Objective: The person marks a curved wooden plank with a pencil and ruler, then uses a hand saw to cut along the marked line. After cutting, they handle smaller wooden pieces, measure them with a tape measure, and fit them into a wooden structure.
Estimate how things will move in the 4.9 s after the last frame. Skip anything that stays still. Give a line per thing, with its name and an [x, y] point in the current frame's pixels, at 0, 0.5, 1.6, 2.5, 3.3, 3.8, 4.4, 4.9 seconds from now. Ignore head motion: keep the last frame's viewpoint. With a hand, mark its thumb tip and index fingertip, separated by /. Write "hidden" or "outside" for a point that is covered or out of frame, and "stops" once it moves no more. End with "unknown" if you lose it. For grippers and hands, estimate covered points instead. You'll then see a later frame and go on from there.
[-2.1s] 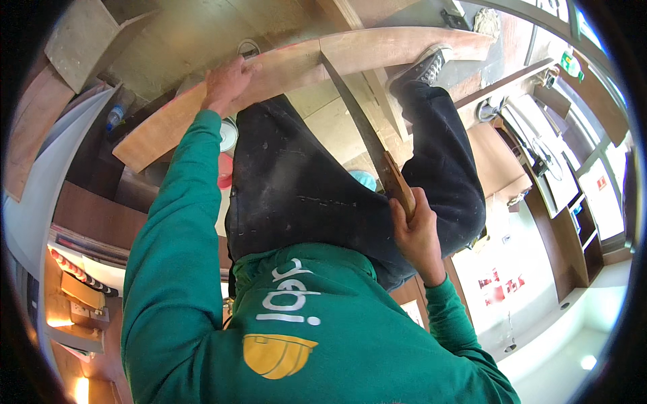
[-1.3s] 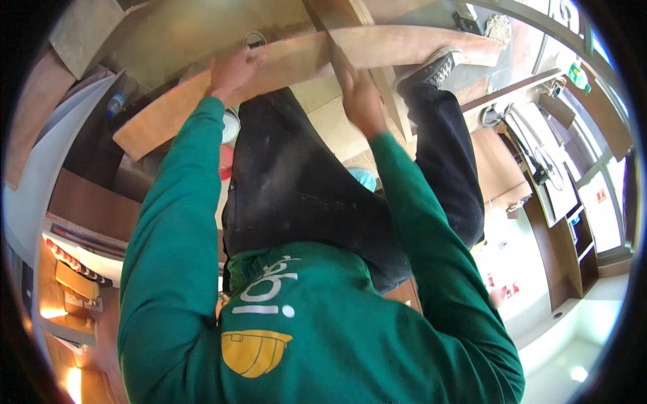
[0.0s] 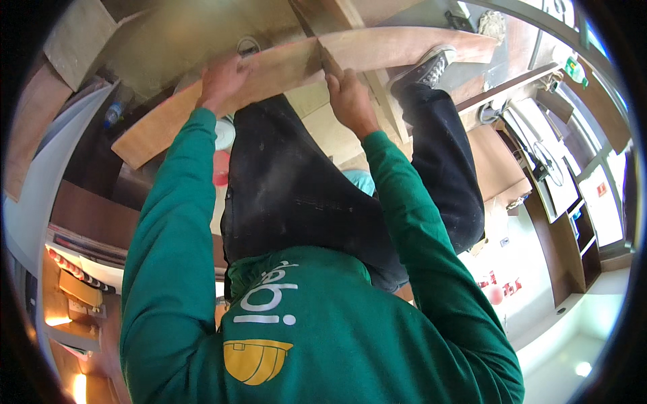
hand saw with wooden handle: [326, 57] [330, 69] [368, 137] [337, 92] [380, 164] [369, 148] [366, 137] [338, 90]
right hand: [334, 84]/[345, 86] [347, 109]/[357, 112] [384, 187]/[392, 182] [355, 135]/[365, 137] [394, 220]/[403, 212] [388, 192]/[397, 188] [384, 180]/[393, 179] [357, 126]/[368, 128]

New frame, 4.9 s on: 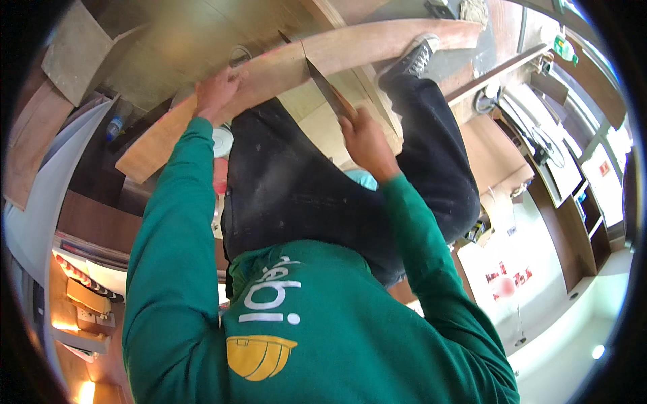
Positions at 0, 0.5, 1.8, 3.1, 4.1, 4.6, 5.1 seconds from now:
hand saw with wooden handle: [326, 88] [318, 78] [324, 86] [353, 128] [329, 115] [374, 142] [538, 205]
plywood plank: [243, 87] [242, 87] [240, 87] [244, 86] [196, 107] [188, 75] [195, 50]
left hand: [245, 74]/[227, 74] [247, 74]/[228, 71] [246, 74]/[228, 73] [247, 74]/[228, 74] [209, 83]/[192, 76] [183, 56]/[170, 49] [173, 24]/[184, 18]
right hand: [346, 121]/[358, 123] [328, 107]/[340, 110] [340, 116]/[352, 117] [370, 164]/[380, 162] [356, 149]/[369, 149] [402, 201]/[406, 193] [504, 269]/[492, 262]

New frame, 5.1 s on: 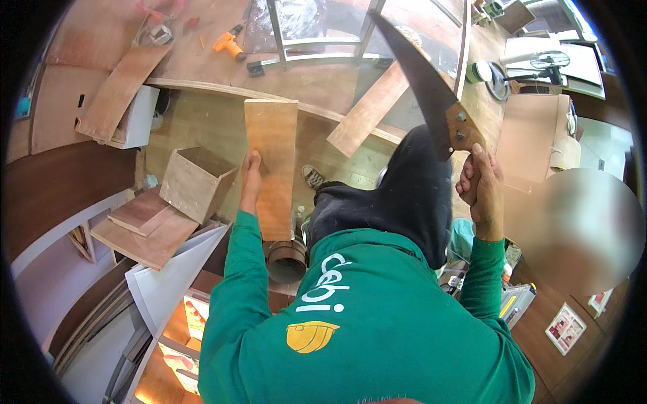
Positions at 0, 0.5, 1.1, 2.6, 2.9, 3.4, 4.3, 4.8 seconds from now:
hand saw with wooden handle: [433, 93] [451, 108] [446, 148] hidden hidden hidden hidden hidden
plywood plank: [272, 162] [264, 165] [307, 157] [212, 213] [192, 220] [139, 211] [102, 210] [93, 205]
wide rectangular plywood panel: [121, 87] [121, 87] [121, 87] [121, 87] [121, 87] [121, 87] [121, 87] [109, 97]
left hand: [256, 151]/[260, 150] [236, 169]/[244, 162] [282, 161]/[291, 153] [186, 221]/[196, 210] [176, 241]/[178, 223] [126, 240]/[128, 228] [89, 231]/[96, 225] [81, 220]/[87, 213]
right hand: [477, 145]/[471, 152] [432, 140]/[443, 128] [443, 139]/[444, 138] unknown

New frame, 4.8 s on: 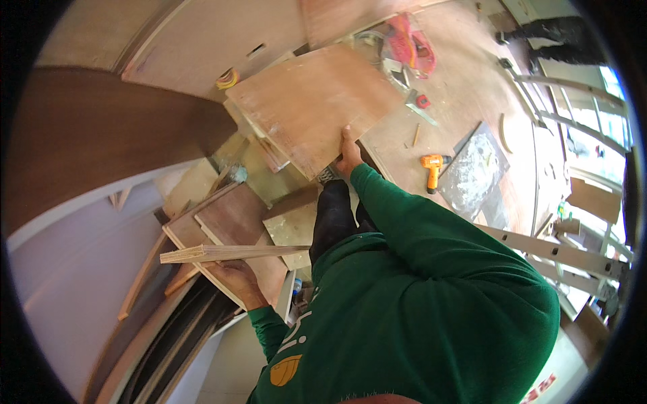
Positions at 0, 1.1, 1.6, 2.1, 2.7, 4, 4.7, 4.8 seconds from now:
plywood plank: [231, 252] [237, 190] [289, 122] [295, 96] [245, 102] outside outside outside
wide rectangular plywood panel: [315, 106] [460, 136] [452, 164] [440, 161] [445, 160] stops
yellow pencil: [417, 134] [417, 134] [417, 134] hidden hidden [408, 184] [416, 177] [415, 179]
left hand: [203, 265]/[204, 246] [207, 184]/[213, 170] [272, 103]/[256, 108] [289, 80]/[273, 88] [237, 73]/[187, 80] outside stops
right hand: [345, 126]/[338, 133] [479, 175]/[472, 172] [456, 205]/[454, 205] [440, 188]/[448, 191] [417, 129]/[418, 131] [415, 171]/[414, 177] [422, 165]/[421, 169] [423, 167]/[420, 172]

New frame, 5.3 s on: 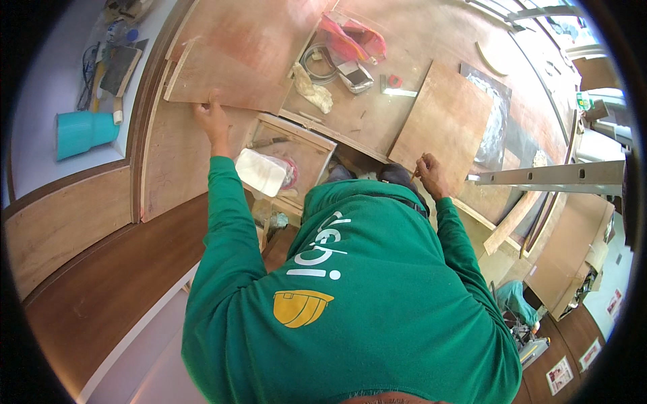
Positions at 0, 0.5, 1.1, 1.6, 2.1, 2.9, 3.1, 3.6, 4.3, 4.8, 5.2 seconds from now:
plywood plank: [224, 81] [221, 76] [211, 84] [211, 89] [210, 89] [209, 84] [207, 83] [239, 81] [315, 113] [404, 114] [405, 97]
yellow pencil: [414, 174] [408, 164] [365, 198] [375, 208] [364, 197] [366, 202] [362, 203] [374, 166] [385, 117] hidden hidden
left hand: [216, 88]/[210, 88] [209, 86]/[201, 102] [199, 93]/[193, 107] [203, 90]/[196, 102] [205, 88]/[196, 103] [203, 88]/[193, 103] [202, 86]/[191, 100] [215, 88]/[209, 88] [291, 18]/[284, 13] [391, 74]/[390, 76] [392, 66]/[391, 71]
right hand: [419, 159]/[419, 165] [407, 161]/[407, 167] [369, 182]/[368, 187] [374, 187]/[375, 192] [358, 180]/[358, 185] [361, 185]/[362, 188] [359, 185]/[360, 189] [383, 151]/[382, 156] [375, 107]/[363, 100] [415, 81]/[415, 90] [418, 70]/[418, 81]

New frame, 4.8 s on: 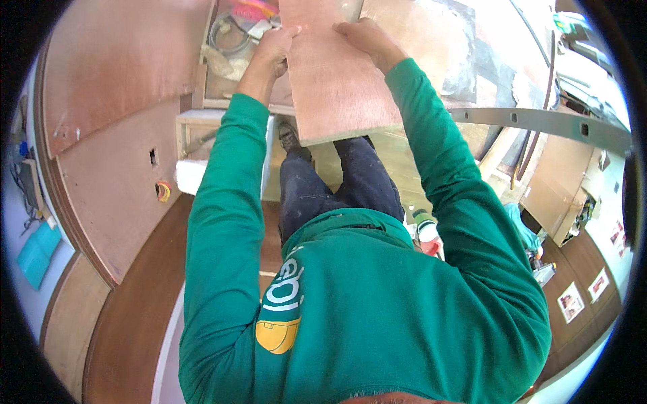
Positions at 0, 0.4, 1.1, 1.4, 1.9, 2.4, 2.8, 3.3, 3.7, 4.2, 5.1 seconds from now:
plywood plank: [332, 71] [326, 50] [264, 138] [246, 169] [252, 181] [251, 174] [249, 173] [254, 152] [251, 164] [254, 159] [257, 154]
pink plastic bag: [253, 12] [253, 12] [253, 12] [253, 12] [253, 12] [253, 12] [253, 12] [253, 12] outside [255, 8] [252, 7]
left hand: [299, 27]/[302, 27] [298, 16]/[301, 22] [263, 120]/[257, 103] [252, 170]/[245, 151] [256, 187]/[250, 172] [269, 139]/[259, 122] [269, 143]/[261, 127] [269, 141]/[262, 125] [271, 147]/[262, 128] [271, 151]/[263, 132] [269, 152]/[262, 135]
right hand: [334, 26]/[340, 36] [333, 11]/[339, 24] [279, 147]/[292, 136] [283, 87]/[302, 84] [266, 106]/[277, 103] [276, 101]/[286, 103] [327, 103]/[333, 108] [337, 110]/[338, 115] [273, 1]/[276, 1] outside [240, 4]/[239, 1]

